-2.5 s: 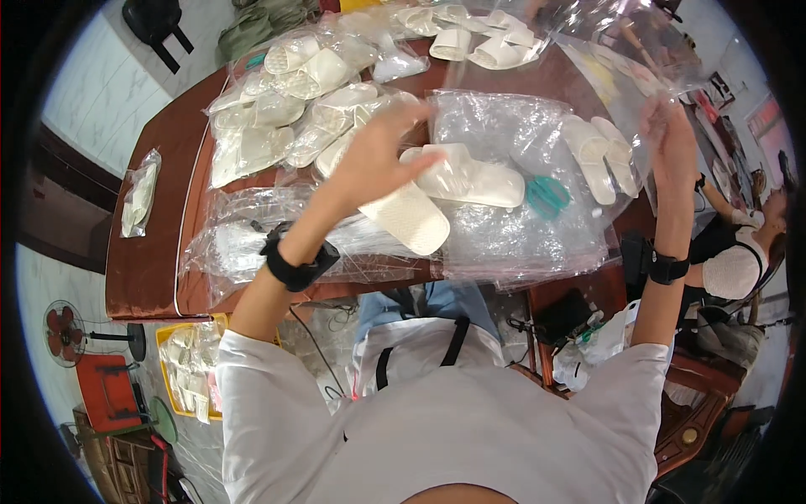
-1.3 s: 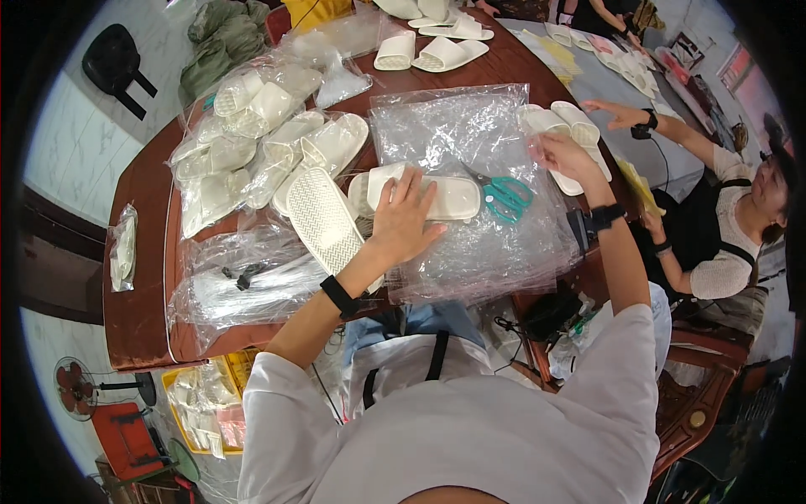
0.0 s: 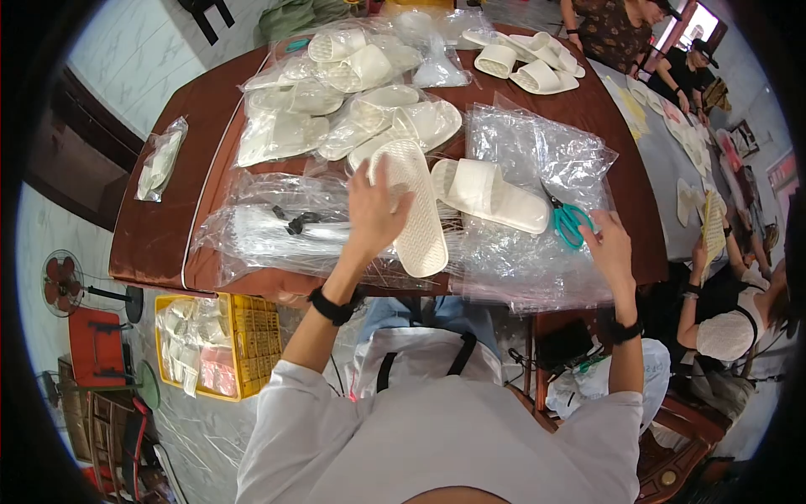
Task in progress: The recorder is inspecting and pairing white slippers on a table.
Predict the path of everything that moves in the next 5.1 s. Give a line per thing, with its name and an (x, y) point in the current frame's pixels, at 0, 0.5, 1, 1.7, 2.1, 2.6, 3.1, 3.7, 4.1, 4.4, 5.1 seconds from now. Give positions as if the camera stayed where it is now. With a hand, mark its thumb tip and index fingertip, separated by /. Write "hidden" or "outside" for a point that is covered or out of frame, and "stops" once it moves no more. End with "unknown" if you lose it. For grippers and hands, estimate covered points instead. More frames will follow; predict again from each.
white slipper: (412, 208) (413, 196) (483, 170) (481, 195) (465, 231) (465, 235) (459, 235) (459, 235) (459, 235) (466, 223) (596, 188)
white slipper: (489, 195) (489, 195) (452, 181) (389, 241) (408, 242) (409, 249) (406, 249) (406, 249) (406, 249) (408, 248) (615, 223)
left hand: (408, 195)/(388, 157) (391, 188)/(372, 177) (439, 201)/(437, 181) (354, 184)/(356, 180) (367, 205)/(367, 204) (420, 190)/(412, 185) (421, 185)/(424, 175) (407, 189)/(407, 184) (402, 188)/(402, 186) (400, 189)/(403, 184) (379, 186)/(382, 179)
right hand: (583, 231)/(590, 216) (398, 262)/(418, 208) (498, 206)/(504, 182) (512, 224)/(504, 204) (491, 255)/(493, 234) (489, 265)/(501, 238) (485, 228)/(490, 204) (446, 190)/(448, 183) (462, 202)/(473, 186) (432, 246)/(448, 233) (630, 215)/(620, 207)

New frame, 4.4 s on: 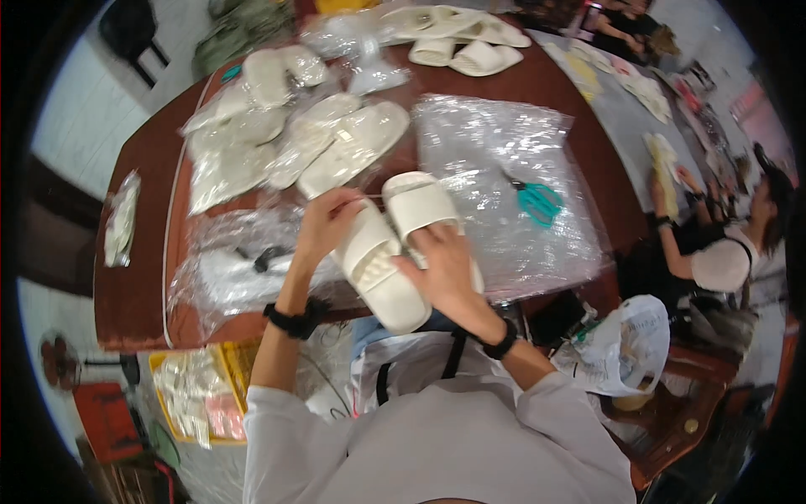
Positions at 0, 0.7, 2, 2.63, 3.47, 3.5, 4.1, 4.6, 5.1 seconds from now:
white slipper: (431, 227) (559, 165) (619, 182) stops
white slipper: (378, 265) (586, 198) (588, 172) stops
white slipper: (355, 149) (355, 149) (357, 144) (365, 182) (365, 198) (368, 198) (376, 177) (384, 112) (370, 135)
white slipper: (310, 136) (310, 136) (307, 141) (320, 162) (348, 162) (352, 161) (313, 140) (296, 108) (275, 145)
clear plastic bag: (334, 142) (334, 142) (327, 145) (337, 174) (352, 183) (355, 183) (341, 155) (328, 94) (330, 62)
left hand: (358, 205)/(360, 198) (335, 207)/(337, 198) (342, 176)/(344, 175) (337, 234)/(333, 233) (366, 129)/(352, 136) (369, 134)/(356, 139) (293, 62)/(298, 74) (229, 25)/(238, 29) outside
right hand: (401, 257)/(414, 240) (600, 186)/(588, 179) (415, 204)/(408, 185) (428, 164)/(427, 170) (433, 168)/(430, 172) (434, 167)/(431, 171) (449, 132)/(441, 138) (453, 61)/(444, 57) (441, 56)/(435, 60)

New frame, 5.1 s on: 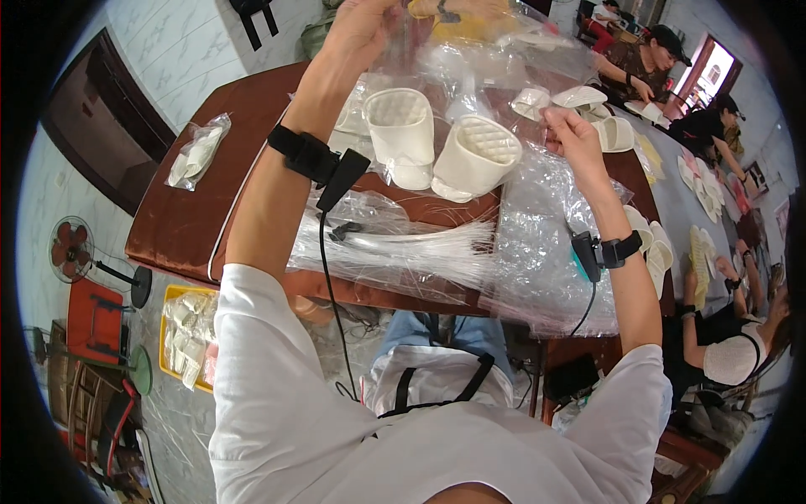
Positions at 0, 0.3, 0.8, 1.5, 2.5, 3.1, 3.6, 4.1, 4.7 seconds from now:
white slipper: (476, 157) (476, 178) (493, 203) stops
white slipper: (401, 136) (404, 160) (452, 241) stops
teal scissors: (579, 258) (579, 258) (579, 258) (579, 258) (579, 258) (579, 258) (579, 258) (579, 258) (627, 258)
clear plastic bag: (463, 88) (473, 102) (580, 231) (671, 287) (563, 246) stops
left hand: outside (393, 17)/outside (430, 249)/(408, 217) (508, 260)/(516, 229) (545, 290)/(552, 255) (560, 280)/(558, 238) (563, 279)/(545, 239) (564, 262)/(543, 233) (560, 273)/(551, 224)
right hand: (547, 113)/(540, 114) (566, 98)/(558, 99) (590, 118)/(584, 112) (700, 210)/(693, 205) (615, 233)/(615, 235) (608, 223)/(606, 227) (619, 244)/(610, 255) (623, 259)/(612, 256) (630, 271)/(637, 265)

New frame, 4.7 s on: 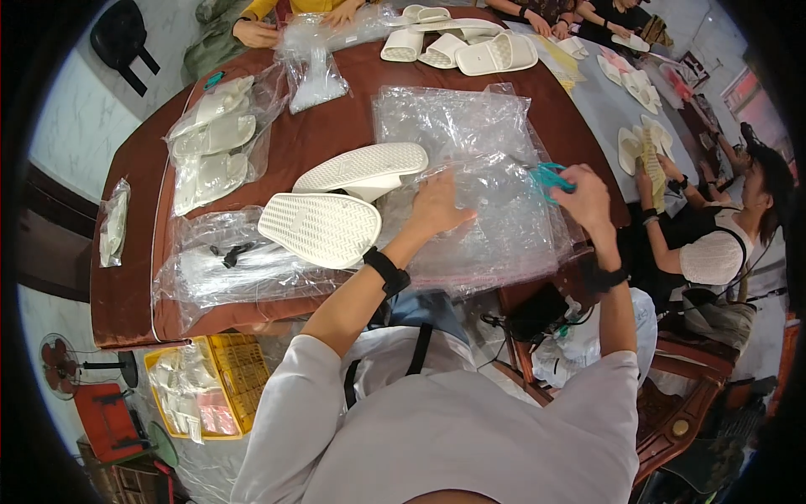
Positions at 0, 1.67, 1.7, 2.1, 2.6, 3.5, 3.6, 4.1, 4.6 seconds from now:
white slipper: (363, 168) (347, 164) (347, 164) (351, 166) (304, 164) (407, 227) (393, 222) stops
white slipper: (320, 228) (315, 204) (312, 203) (286, 156) (208, 157) (326, 247) stops
teal scissors: (548, 176) (502, 188) stops
clear plastic bag: (469, 189) (454, 178) stops
thin white plastic tie: hidden hidden hidden hidden hidden hidden hidden (362, 259) (379, 261)
left hand: (471, 215)/(446, 165) (315, 233)/(312, 200) (311, 229)/(307, 196) (275, 184)/(266, 157) (196, 192)/(182, 163) (289, 215)/(292, 209) (285, 223)/(276, 211) (348, 258)/(353, 240) (352, 252)/(359, 237)
right hand: (556, 190)/(564, 181) (417, 181)/(416, 171) (414, 185)/(414, 175) (395, 190)/(412, 164) (335, 156)/(339, 155) (386, 174)/(398, 173) (390, 176)/(397, 169) (368, 264)/(382, 252) (398, 265)/(405, 258)

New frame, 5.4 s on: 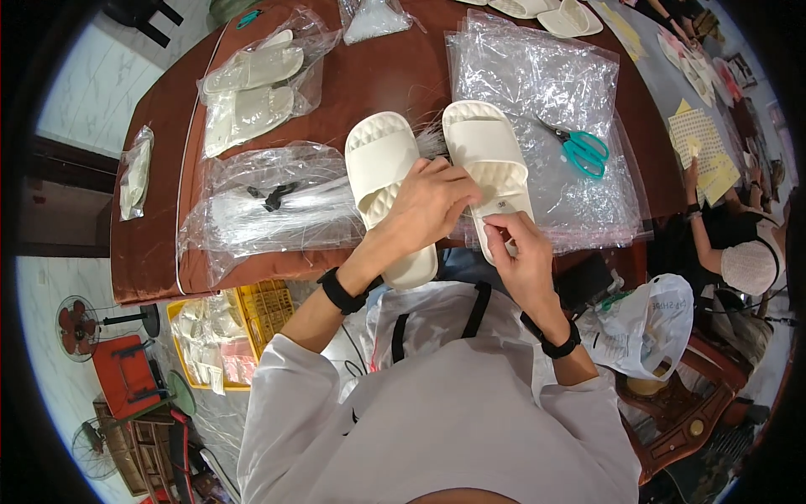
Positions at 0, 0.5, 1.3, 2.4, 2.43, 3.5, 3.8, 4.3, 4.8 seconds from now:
white slipper: (489, 170) (489, 170) (489, 170) (489, 170) (489, 170) (477, 160) (475, 156) (659, 141) (659, 141)
white slipper: (388, 193) (388, 193) (388, 193) (388, 193) (388, 193) (410, 187) (411, 180) (637, 148) (633, 132)
clear plastic bag: (262, 91) (262, 91) (262, 91) (262, 91) (262, 91) (262, 91) (262, 91) (262, 91) (299, 85)
left hand: (461, 202)/(473, 199) (468, 210)/(475, 206) (469, 204)/(476, 199) (472, 205)/(477, 199) (473, 206)/(477, 199) (370, 186)/(367, 162) (374, 182)/(368, 159) (313, 160)/(285, 131) (308, 122)/(302, 108)
right hand: (488, 233)/(493, 223) (494, 220)/(500, 216) (493, 213)/(497, 207) (494, 231)/(497, 221) (493, 231)/(496, 222) (429, 171)/(451, 164) (437, 161)/(450, 164) (670, 149)/(658, 157) (652, 124)/(653, 134)

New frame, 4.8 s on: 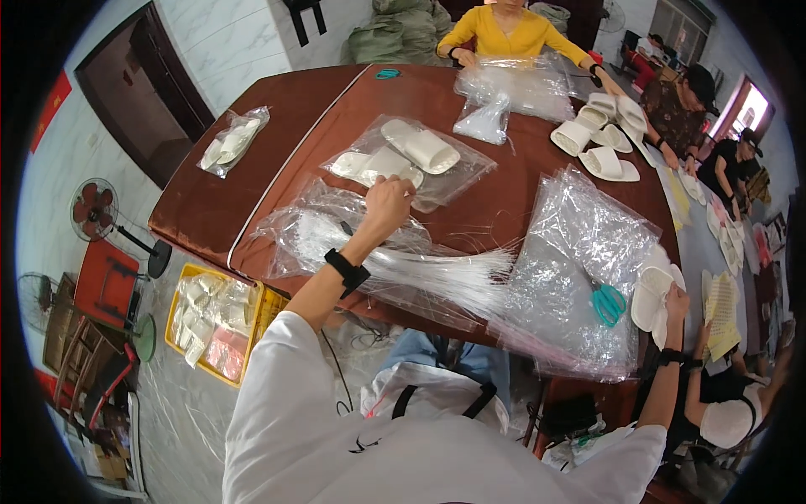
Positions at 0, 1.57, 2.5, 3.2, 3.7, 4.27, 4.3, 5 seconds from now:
white slipper: (375, 168) (420, 162) (459, 235) stops
white slipper: (421, 145) (443, 149) (424, 181) stops
teal scissors: (606, 301) (606, 301) (606, 301) (606, 301) (606, 301) (606, 301) (606, 301) (628, 289)
clear plastic bag: (409, 164) (437, 153) (407, 181) (574, 280) (576, 281) (573, 278) stops
left hand: (409, 200)/(410, 186) (400, 82)/(406, 75) outside (543, 163)/(552, 155) (540, 290)/(550, 252) (539, 291)/(550, 252) (539, 291)/(549, 252) (551, 291)/(559, 253)
right hand: (669, 284)/(668, 293) (512, 319)/(511, 307) (574, 308)/(605, 258) (618, 298)/(613, 298) (626, 288)/(613, 290) (611, 308)/(608, 300) (608, 309)/(607, 300) (632, 307)/(640, 294)

